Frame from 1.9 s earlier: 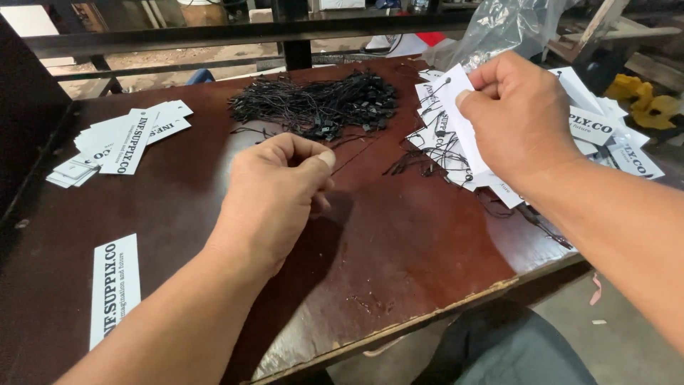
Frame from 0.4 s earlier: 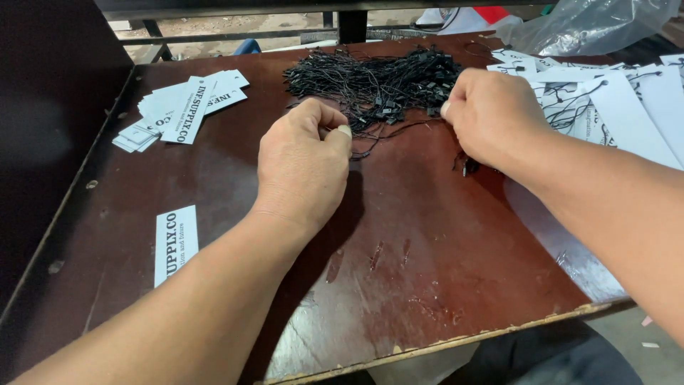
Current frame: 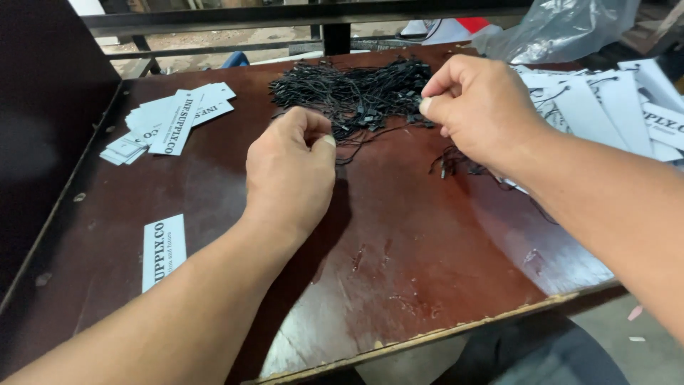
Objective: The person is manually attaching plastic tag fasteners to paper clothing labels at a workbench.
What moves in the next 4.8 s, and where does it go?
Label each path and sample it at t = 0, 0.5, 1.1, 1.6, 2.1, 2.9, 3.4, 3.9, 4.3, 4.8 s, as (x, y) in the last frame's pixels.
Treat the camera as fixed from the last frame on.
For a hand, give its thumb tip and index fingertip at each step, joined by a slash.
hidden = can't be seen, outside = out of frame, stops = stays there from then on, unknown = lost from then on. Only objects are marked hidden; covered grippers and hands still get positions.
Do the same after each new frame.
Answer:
white paper clothing label: (174, 122) (174, 122) (174, 122) (174, 122) (174, 122) (192, 120) (246, 108) (403, 166) (396, 175) (375, 186)
black string tag fastener: (393, 128) (397, 126) (403, 124) (391, 165) (394, 171) (394, 172) (392, 170) (408, 174) (408, 173) (398, 176)
left hand: (325, 141)/(333, 136) (368, 100)/(377, 106) (388, 122)/(386, 126) (395, 126)/(383, 142) (193, 128)/(140, 124) (193, 135)/(143, 120) (228, 126)/(232, 114) (385, 200)/(413, 150) (375, 209)/(411, 145) (372, 208)/(406, 156)
right hand: (428, 104)/(427, 102) (510, 78)/(502, 67) (420, 131)/(410, 119) (387, 168)/(397, 178) (402, 166)/(403, 178) (401, 165)/(405, 178) (401, 165)/(403, 175) (411, 147)/(413, 164) (412, 151)/(410, 168) (400, 157)/(401, 173)

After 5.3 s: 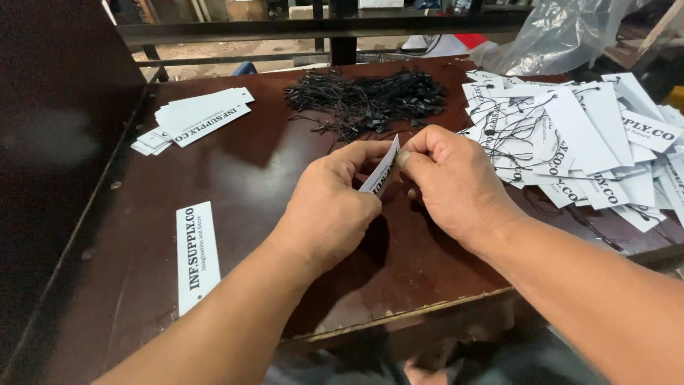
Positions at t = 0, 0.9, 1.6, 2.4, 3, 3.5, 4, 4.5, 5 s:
white paper clothing label: (379, 174) (381, 180) (381, 183) (380, 180) (383, 180) (371, 196) (370, 190) (416, 194) (402, 195)
black string tag fastener: (401, 171) (398, 176) (403, 175) (401, 172) (403, 174) (399, 176) (398, 175) (391, 166) (384, 157)
left hand: (364, 204)/(403, 156) (367, 208)/(399, 154) (370, 206)/(398, 145) (372, 203)/(400, 147) (373, 204)/(400, 149) (376, 181)/(402, 153) (389, 143)/(395, 156) (391, 157)/(382, 171) (359, 153)/(364, 165)
right hand: (402, 158)/(403, 174) (402, 157)/(401, 171) (404, 155)/(406, 170) (400, 154)/(404, 169) (401, 156)/(405, 170) (399, 157)/(401, 171) (401, 156)/(402, 172) (387, 159)/(392, 179) (410, 171)/(406, 181)

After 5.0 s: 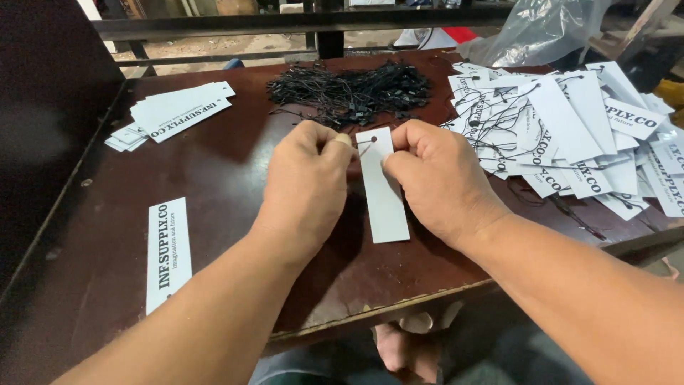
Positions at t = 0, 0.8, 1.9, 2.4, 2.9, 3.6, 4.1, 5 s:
white paper clothing label: (383, 185) (414, 151) (479, 88) (513, 97) (551, 108) stops
black string tag fastener: (364, 147) (425, 108) (481, 54) (509, 75) (534, 94) (534, 94) hidden hidden
black string tag fastener: hidden hidden hidden hidden (389, 127) (413, 125) (410, 126) (372, 132)
left hand: (340, 143)/(345, 156) (307, 179)/(308, 188) (312, 185)/(315, 194) (316, 187)/(318, 196) (373, 160)/(356, 153) (356, 147)/(347, 146) (406, 136)/(400, 127) (309, 103)/(320, 103)
right hand: (393, 162)/(389, 172) (436, 133)/(438, 135) (495, 68)/(500, 61) (502, 76)/(489, 60) (417, 121)/(418, 129) (437, 105)/(430, 115) (428, 122)/(424, 112) (502, 130)/(489, 117)

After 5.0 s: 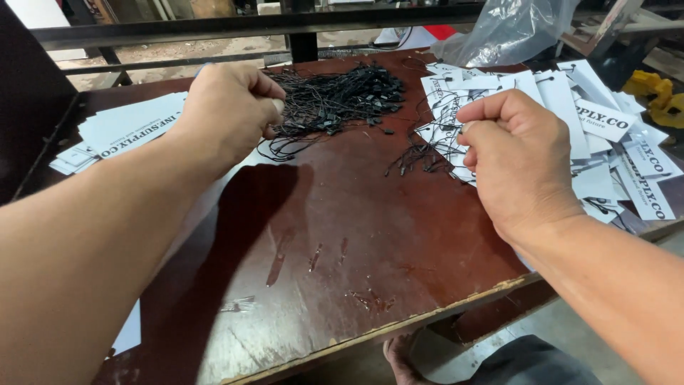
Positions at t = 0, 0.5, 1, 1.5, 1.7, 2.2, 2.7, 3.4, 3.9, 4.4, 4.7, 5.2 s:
white paper clothing label: (137, 128) (137, 128) (137, 128) (137, 128) (153, 115) (138, 92) (270, 127) (257, 137) (347, 152) (336, 197) (335, 208) (335, 190)
black string tag fastener: (336, 143) (310, 149) (319, 195) (326, 201) (326, 201) (326, 200) (342, 188) (341, 190) (363, 177) (350, 171) (345, 160) (337, 141)
left hand: (271, 113)/(282, 112) (259, 128)/(272, 117) (317, 168)/(335, 142) (201, 123)/(194, 106) (151, 131)/(121, 120) (108, 120)/(112, 103) (244, 131)/(252, 129) (229, 120)/(236, 123) (347, 161)/(361, 143) (342, 145)/(353, 171) (345, 141)/(340, 159) (326, 126)/(329, 143)
right hand: (472, 136)/(459, 123) (433, 154)/(419, 146) (324, 172)/(325, 169) (347, 164)/(351, 181) (348, 170)/(352, 185) (345, 171)/(350, 186) (364, 155)/(362, 166) (363, 155)/(361, 168) (366, 149)/(364, 162) (354, 153)/(360, 170) (359, 161)/(356, 176) (356, 184)/(342, 159)

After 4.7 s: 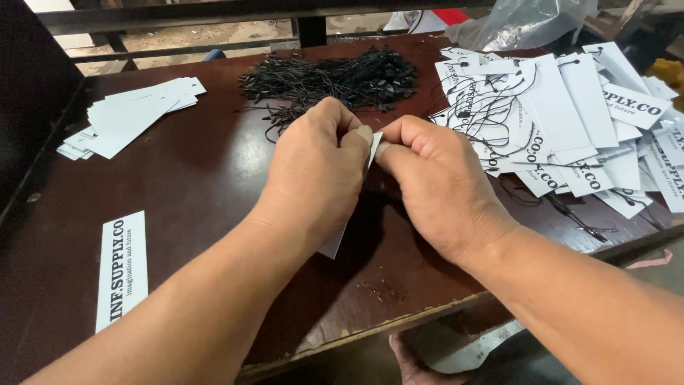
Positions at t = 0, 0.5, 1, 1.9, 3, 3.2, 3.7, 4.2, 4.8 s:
white paper clothing label: (351, 201) (350, 182) (362, 171) (413, 137) (564, 98) stops
black string tag fastener: (363, 150) (355, 130) (351, 135) (397, 95) hidden hidden hidden (536, 68) (536, 68)
left hand: (361, 130)/(355, 149) (341, 114)/(344, 132) (325, 113)/(333, 127) (228, 130)/(213, 144) (298, 156)/(293, 160) (298, 163)/(297, 163) (306, 168)/(320, 166) (360, 116)/(361, 118) (283, 76)/(282, 91)
right hand: (375, 152)/(372, 167) (372, 175)/(357, 149) (369, 172)/(353, 136) (433, 137)/(428, 124) (568, 44)/(567, 19) (430, 94)/(421, 96) (402, 108)/(415, 121) (446, 100)/(439, 100) (456, 114)/(447, 122)

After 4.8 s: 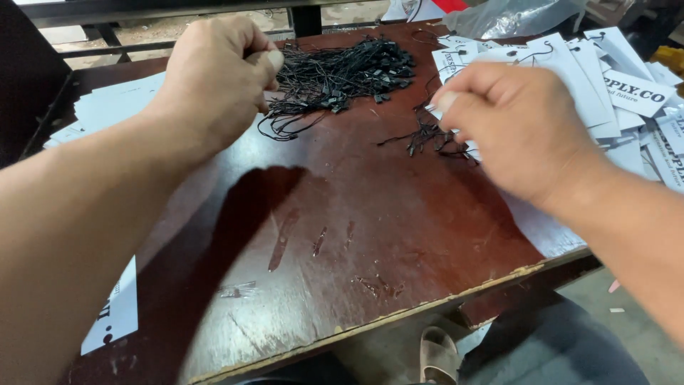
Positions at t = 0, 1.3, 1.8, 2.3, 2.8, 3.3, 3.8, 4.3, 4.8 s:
white paper clothing label: (118, 108) (118, 108) (140, 95) (210, 62) (347, 129) (325, 152) (315, 153) (323, 158) (346, 175)
black string tag fastener: hidden (333, 159) (330, 156) (338, 147) (365, 142) (354, 151) (351, 148) hidden hidden
left hand: (276, 59)/(275, 75) (245, 90)/(232, 94) (107, 114)/(105, 105) (187, 82)/(191, 74) (352, 152)/(371, 112) (340, 124)/(363, 114) (344, 105)/(347, 120) (349, 110)/(342, 124) (342, 119)/(335, 137)
right hand: (454, 96)/(445, 105) (339, 137)/(343, 150) (338, 134)/(342, 148) (351, 121)/(355, 132) (370, 103)/(372, 119) (358, 118)/(363, 137) (350, 120)/(362, 143) (349, 127)/(361, 145) (366, 135)/(361, 155)

